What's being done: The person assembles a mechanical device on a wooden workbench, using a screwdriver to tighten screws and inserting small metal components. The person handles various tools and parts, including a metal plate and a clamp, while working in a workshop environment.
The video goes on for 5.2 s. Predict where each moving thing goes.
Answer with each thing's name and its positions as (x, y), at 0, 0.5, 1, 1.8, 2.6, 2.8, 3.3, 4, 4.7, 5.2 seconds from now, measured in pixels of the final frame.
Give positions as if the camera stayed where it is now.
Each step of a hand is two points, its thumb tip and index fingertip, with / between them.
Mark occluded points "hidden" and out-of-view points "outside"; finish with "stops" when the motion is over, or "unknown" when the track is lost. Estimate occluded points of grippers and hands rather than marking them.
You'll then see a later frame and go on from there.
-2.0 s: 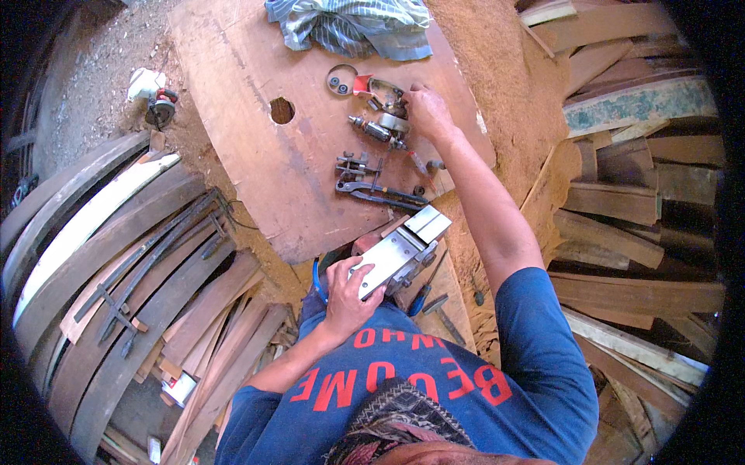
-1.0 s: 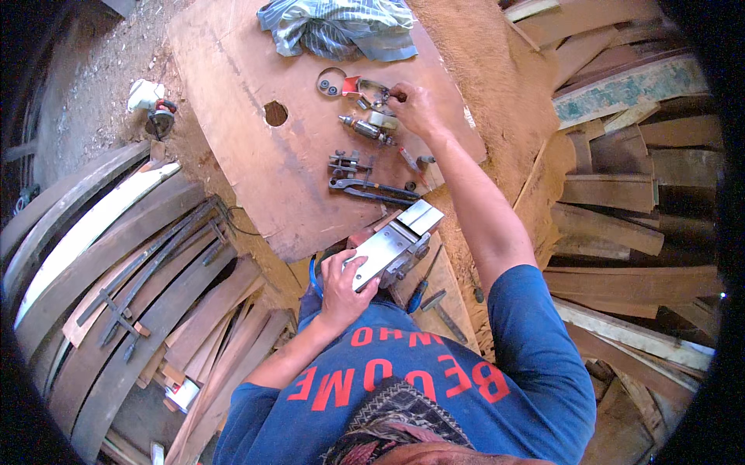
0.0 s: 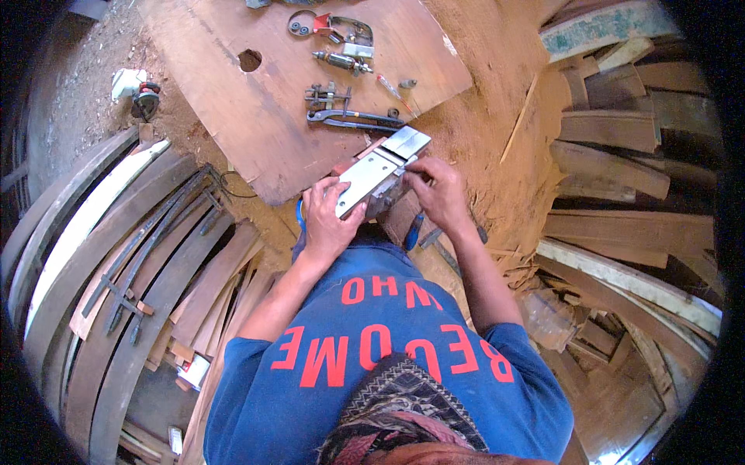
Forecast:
small metal screw: (403, 173) (385, 193) (385, 192) (385, 190) hidden hidden hidden hidden (378, 189) hidden
right hand: (410, 174)/(411, 168) (392, 200)/(391, 193) (390, 201)/(387, 192) (391, 195)/(390, 185) (394, 203)/(390, 195) (395, 204)/(389, 194) (385, 199)/(382, 191) (382, 198)/(381, 188) (387, 197)/(385, 189) (406, 186)/(409, 172)

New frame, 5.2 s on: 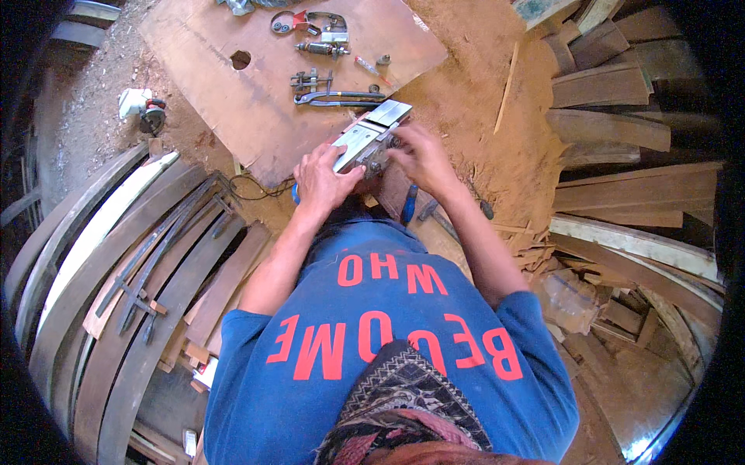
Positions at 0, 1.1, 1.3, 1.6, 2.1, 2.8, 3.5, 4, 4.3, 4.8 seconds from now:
blue and black handled screwdriver: (412, 193) (427, 204) (425, 201) (424, 199) (420, 188) stops
right hand: (391, 152)/(393, 139) (442, 218)/(441, 197) (439, 214)/(437, 193) (436, 211)/(434, 191) (439, 196)/(437, 179) (436, 205)/(439, 192) (430, 207)/(437, 191) (429, 206)/(435, 191) (427, 203)/(434, 204) (426, 205)/(431, 205)

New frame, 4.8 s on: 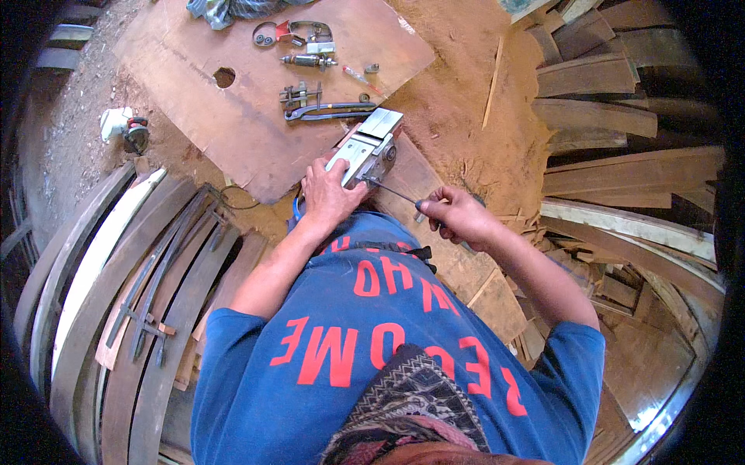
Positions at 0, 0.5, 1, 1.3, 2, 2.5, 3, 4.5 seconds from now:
right hand: (426, 214)/(429, 213) (426, 210)/(433, 208) (431, 214)/(431, 206) (431, 220)/(425, 202) (425, 223)/(429, 215) (421, 212)/(427, 209) (424, 206)/(424, 207) (423, 199)/(424, 205)

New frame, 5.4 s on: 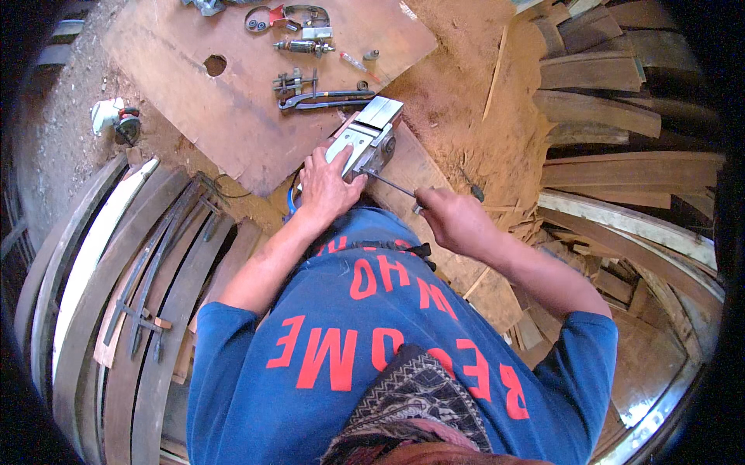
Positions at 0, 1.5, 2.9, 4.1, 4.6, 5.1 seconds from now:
right hand: (430, 218)/(424, 195) (432, 215)/(428, 195) (421, 200)/(422, 206) (426, 199)/(427, 197) (424, 195)/(423, 197) (421, 193)/(418, 199)

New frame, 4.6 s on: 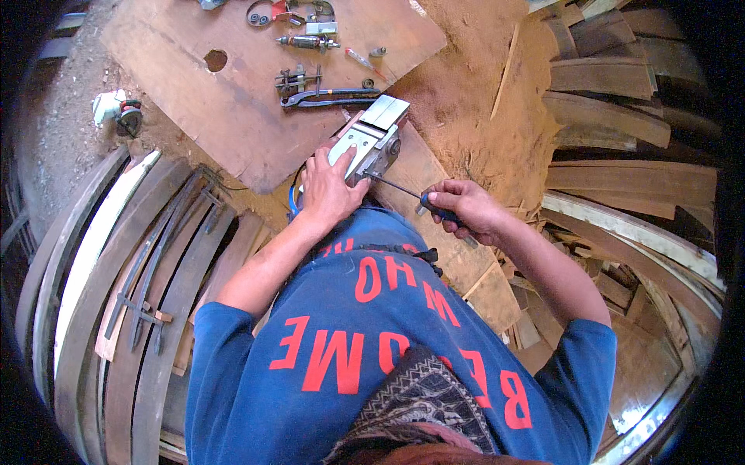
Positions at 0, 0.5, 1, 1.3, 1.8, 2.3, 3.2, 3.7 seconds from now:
electric hand planer with silver sole and orange body: (370, 141) (370, 139) (370, 140) (371, 139) (371, 140) (372, 139) (364, 143) (385, 164)
blue and black handled screwdriver: (423, 199) (421, 197) (420, 198) (421, 198) (421, 198) (419, 196) (422, 167) (443, 172)
left hand: (363, 181)/(350, 147) (363, 181)/(350, 147) (363, 179)/(350, 146) (363, 177)/(350, 144) (363, 178)/(351, 146) (364, 178)/(351, 145) (345, 186)/(328, 140) (387, 213)/(369, 178)
right hand: (428, 198)/(427, 200) (425, 196)/(422, 202) (424, 205)/(425, 202) (431, 212)/(430, 193) (426, 197)/(421, 185) (424, 203)/(421, 194) (403, 185)/(408, 185) (412, 182)/(417, 172)

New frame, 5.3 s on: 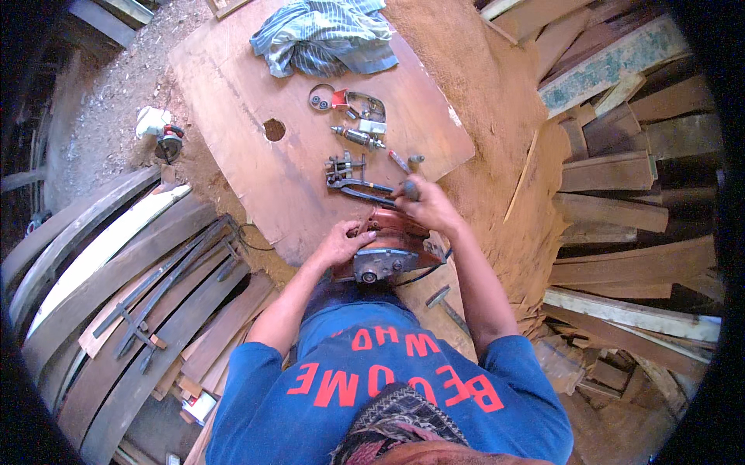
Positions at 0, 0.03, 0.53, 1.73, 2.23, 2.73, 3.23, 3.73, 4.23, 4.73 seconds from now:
blue and black handled screwdriver: (405, 189) (416, 180) (436, 127) (455, 98) (454, 83) (459, 202) (429, 183) stops
small silver metal housing piece: (372, 126) (372, 126) (372, 126) (372, 126) (372, 126) (372, 126) (372, 126) (372, 126) (361, 136) (364, 138)
right hand: (399, 198)/(403, 186) (404, 187)/(410, 177) (441, 150)/(447, 137) (448, 103)/(450, 93) (462, 101)/(461, 98) (458, 197)/(459, 205) (466, 150)/(465, 148) (389, 137)/(386, 128) (380, 143)/(374, 137) (388, 125)/(385, 119)

